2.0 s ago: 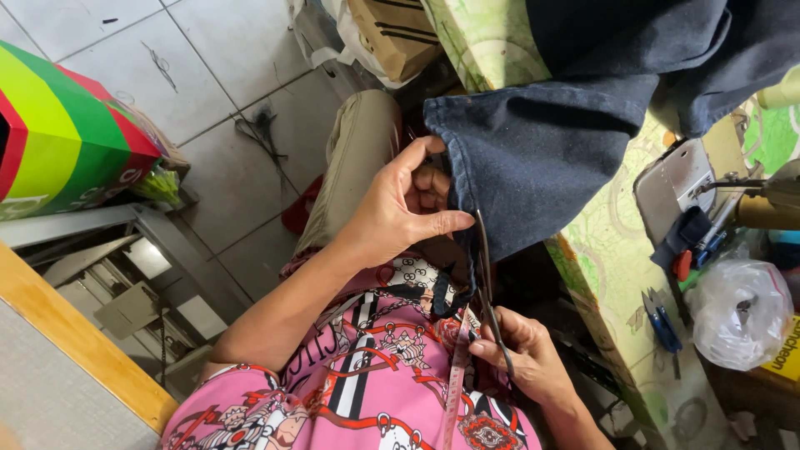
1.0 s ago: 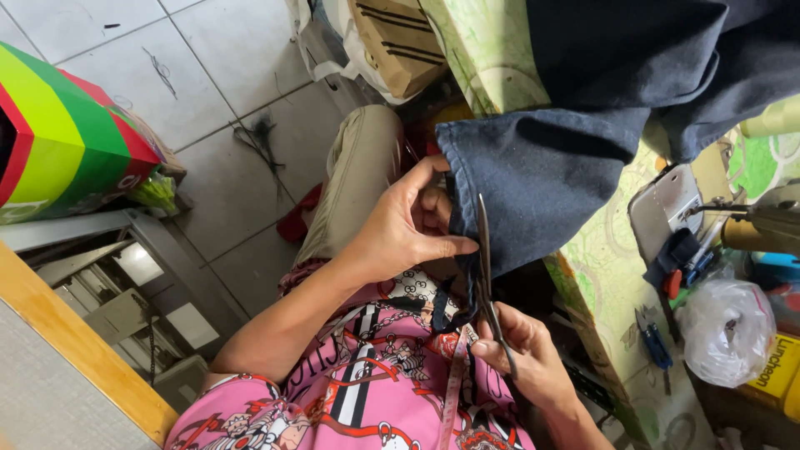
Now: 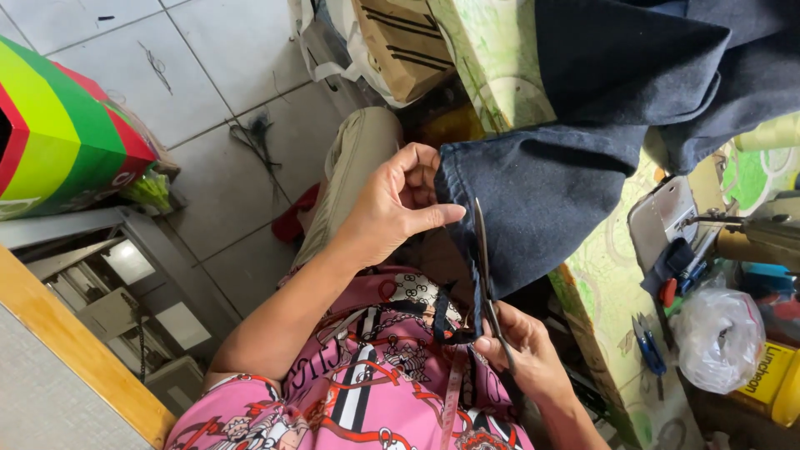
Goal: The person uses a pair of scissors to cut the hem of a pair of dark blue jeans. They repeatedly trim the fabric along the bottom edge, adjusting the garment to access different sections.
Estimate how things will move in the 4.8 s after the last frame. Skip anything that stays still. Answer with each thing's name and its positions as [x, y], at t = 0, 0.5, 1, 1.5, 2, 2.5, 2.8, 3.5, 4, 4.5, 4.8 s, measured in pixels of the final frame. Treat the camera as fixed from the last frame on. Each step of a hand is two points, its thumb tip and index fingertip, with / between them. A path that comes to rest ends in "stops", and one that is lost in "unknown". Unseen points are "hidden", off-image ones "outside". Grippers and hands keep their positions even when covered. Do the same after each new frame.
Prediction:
dark blue jeans: [606, 115] [605, 115] [600, 114] [601, 114] [608, 113] [625, 122] [656, 118] [708, 106] [716, 120] [709, 120] [706, 117]
large metal scissors: [488, 295] [487, 295] [490, 296] [487, 293] [503, 294] [518, 306] [517, 313] [544, 332] [544, 338] [540, 337] [536, 340]
left hand: [462, 213]/[446, 175] [463, 217]/[453, 175] [454, 198]/[460, 180] [452, 198]/[454, 164] [477, 216]/[480, 163] [500, 230]/[505, 175] [507, 244]/[511, 183] [557, 277]/[567, 214] [566, 295]/[578, 228] [557, 304]/[572, 234] [541, 300]/[555, 233]
right hand: [476, 341]/[493, 344] [479, 347]/[492, 348] [478, 343]/[506, 351] [480, 343]/[505, 351] [495, 349]/[510, 359] [518, 367]/[519, 360] [500, 367]/[525, 370] [530, 392]/[543, 392] [525, 394]/[540, 396] [519, 395]/[537, 399] [542, 413]/[533, 401]

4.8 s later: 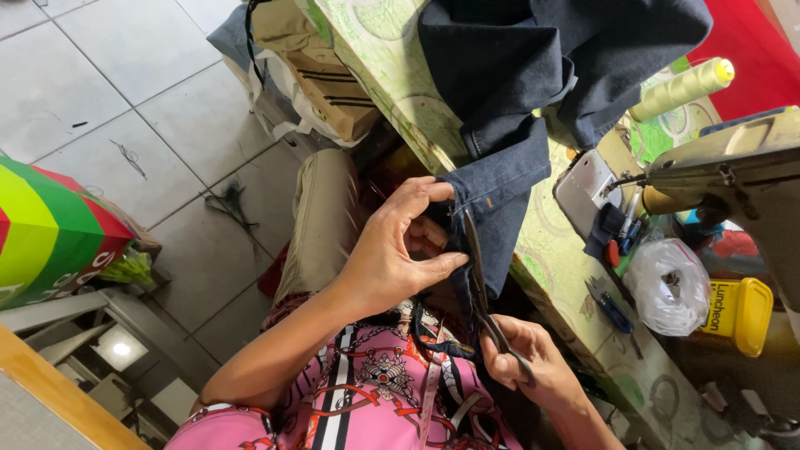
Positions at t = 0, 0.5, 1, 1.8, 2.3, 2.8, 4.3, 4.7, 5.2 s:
dark blue jeans: [531, 85] [529, 87] [532, 88] [525, 88] [524, 83] [529, 88] [515, 112] stops
large metal scissors: [481, 304] [481, 296] [480, 283] [471, 286] [460, 263] [460, 265] [517, 321] [593, 266] [608, 261]
denim hem strip: hidden hidden hidden hidden hidden hidden [347, 206] [472, 288] [593, 368]
left hand: [463, 259]/[458, 200] [464, 266]/[456, 199] [462, 262]/[455, 194] [435, 218]/[425, 199] [431, 221]/[424, 186] [436, 224]/[431, 187] [339, 171]/[348, 178] [562, 346]/[565, 354] [642, 358]/[687, 370]
right hand: [494, 363]/[493, 362] [489, 352]/[487, 349] [503, 340]/[489, 340] [462, 333]/[488, 340] [484, 316]/[479, 320] [469, 322]/[472, 324] [509, 329]/[519, 333] [593, 295]/[607, 284] [576, 382]/[600, 367]

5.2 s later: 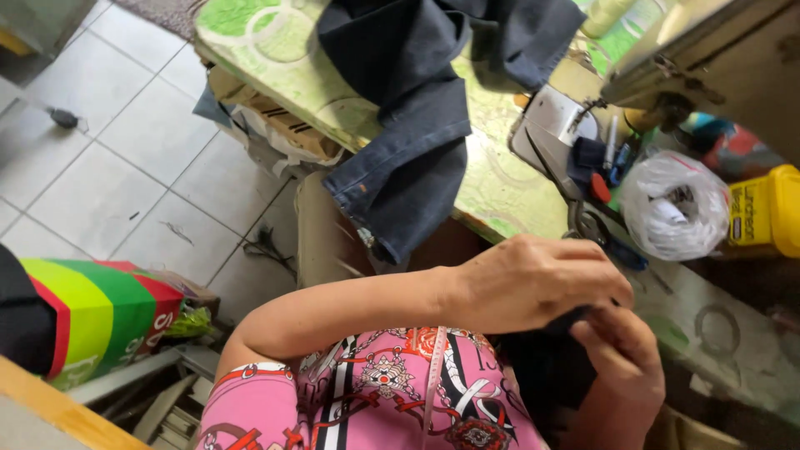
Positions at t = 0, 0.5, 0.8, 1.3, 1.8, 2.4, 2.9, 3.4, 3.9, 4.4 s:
dark blue jeans: [419, 87] [419, 87] [389, 83] [450, 87] [447, 67] [446, 106] [435, 133] [424, 114] [416, 123] [415, 121]
denim hem strip: [569, 319] [534, 329] [535, 309] hidden hidden hidden hidden hidden hidden hidden
left hand: [582, 297]/[623, 298] [503, 108]/[546, 61] [521, 85]/[524, 80] [391, 29]/[465, 9] [457, 179]/[474, 146] [410, 183]/[419, 183] [401, 250]/[397, 264] [399, 182]/[349, 126] [426, 220]/[419, 203] [410, 248]/[407, 231]
right hand: [579, 336]/[601, 316] [560, 342]/[550, 311] [526, 326]/[524, 288] [552, 230]/[571, 183] [467, 173]/[477, 130] [493, 238]/[495, 230] [476, 235]/[468, 229] [457, 189]/[448, 150] [439, 187]/[440, 148] [430, 186]/[439, 154]

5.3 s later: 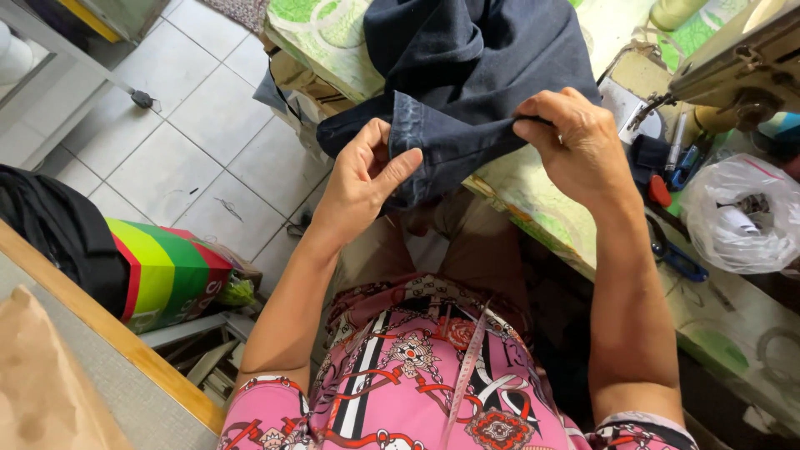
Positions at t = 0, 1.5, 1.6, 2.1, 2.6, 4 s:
dark blue jeans: [469, 81] [491, 57] [492, 58] [451, 40] [487, 37] [494, 83]
large metal scissors: [655, 238] [655, 238] [655, 238] [655, 238] [655, 238] [634, 241]
left hand: [416, 150]/[405, 151] [522, 260]/[522, 269] [517, 266]/[542, 259] [514, 255]/[514, 260] [512, 251]/[521, 247] [455, 187]/[467, 135]
right hand: [519, 125]/[521, 116] [420, 140]/[381, 128] [344, 150]/[326, 120] [358, 99]/[358, 89] [366, 118]/[354, 63] [647, 296]/[647, 276]

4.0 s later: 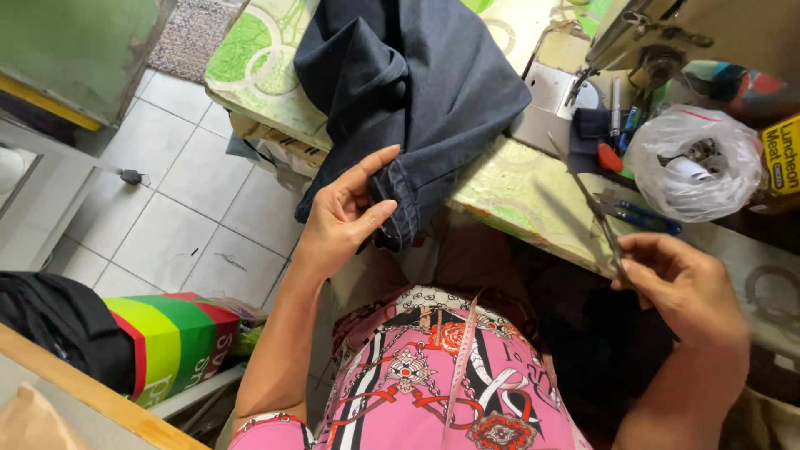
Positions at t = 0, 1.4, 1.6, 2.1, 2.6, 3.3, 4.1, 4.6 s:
dark blue jeans: [406, 100] [433, 104] [437, 101] [438, 107] [442, 110] [442, 114] [432, 122] [429, 122]
large metal scissors: [598, 212] [499, 311] [506, 312] [511, 313] [513, 304] [512, 293] [509, 286] [506, 297]
left hand: [395, 204]/[396, 152] [489, 201]/[493, 178] [495, 210]/[502, 179] [495, 218]/[493, 187] [514, 228]/[507, 194] [507, 233]/[502, 196] [503, 241]/[491, 208] [498, 238]/[476, 217]
right hand: [622, 264]/[617, 244] [504, 351]/[500, 362] [524, 360]/[508, 367] [525, 356]/[509, 361] [527, 350]/[507, 354] [513, 333]/[501, 338] [498, 330]/[505, 337] [488, 341]/[509, 348]

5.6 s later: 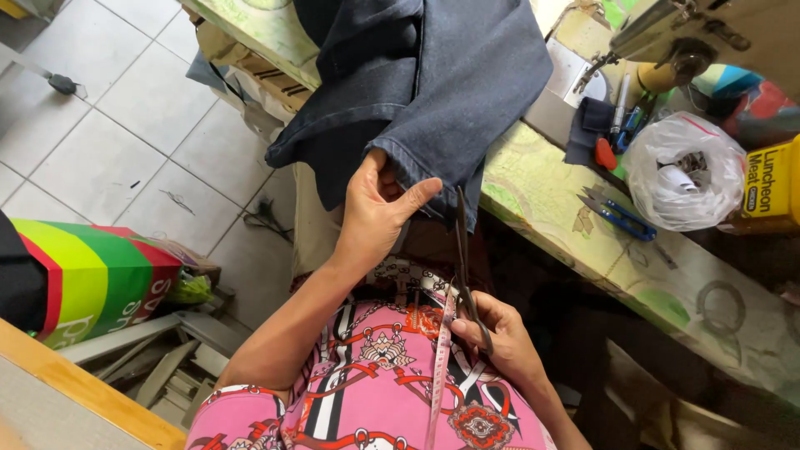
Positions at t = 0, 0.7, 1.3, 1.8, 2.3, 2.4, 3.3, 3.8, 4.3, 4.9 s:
dark blue jeans: [422, 85] [409, 89] [403, 84] [403, 82] [398, 82] [397, 82] [394, 83] [390, 90] [387, 62] [376, 42]
large metal scissors: [464, 281] [459, 259] [462, 268] [467, 264] [468, 250] [473, 253] [498, 275] [580, 209] [570, 159] [454, 91]
left hand: [439, 183]/[419, 142] [429, 188]/[400, 138] [422, 195]/[391, 138] [423, 200]/[394, 138] [421, 206]/[395, 147] [420, 209]/[399, 148] [406, 215]/[386, 148] [398, 197]/[406, 184] [246, 133]/[256, 142] [217, 126]/[233, 115]
right hand: [452, 324]/[460, 324] [451, 309]/[466, 312] [461, 320]/[477, 316] [463, 316]/[489, 314] [473, 302]/[503, 296] [481, 304]/[511, 297] [513, 325]/[531, 313] [587, 245]/[588, 232] [582, 205]/[595, 190] [458, 138]/[433, 117]

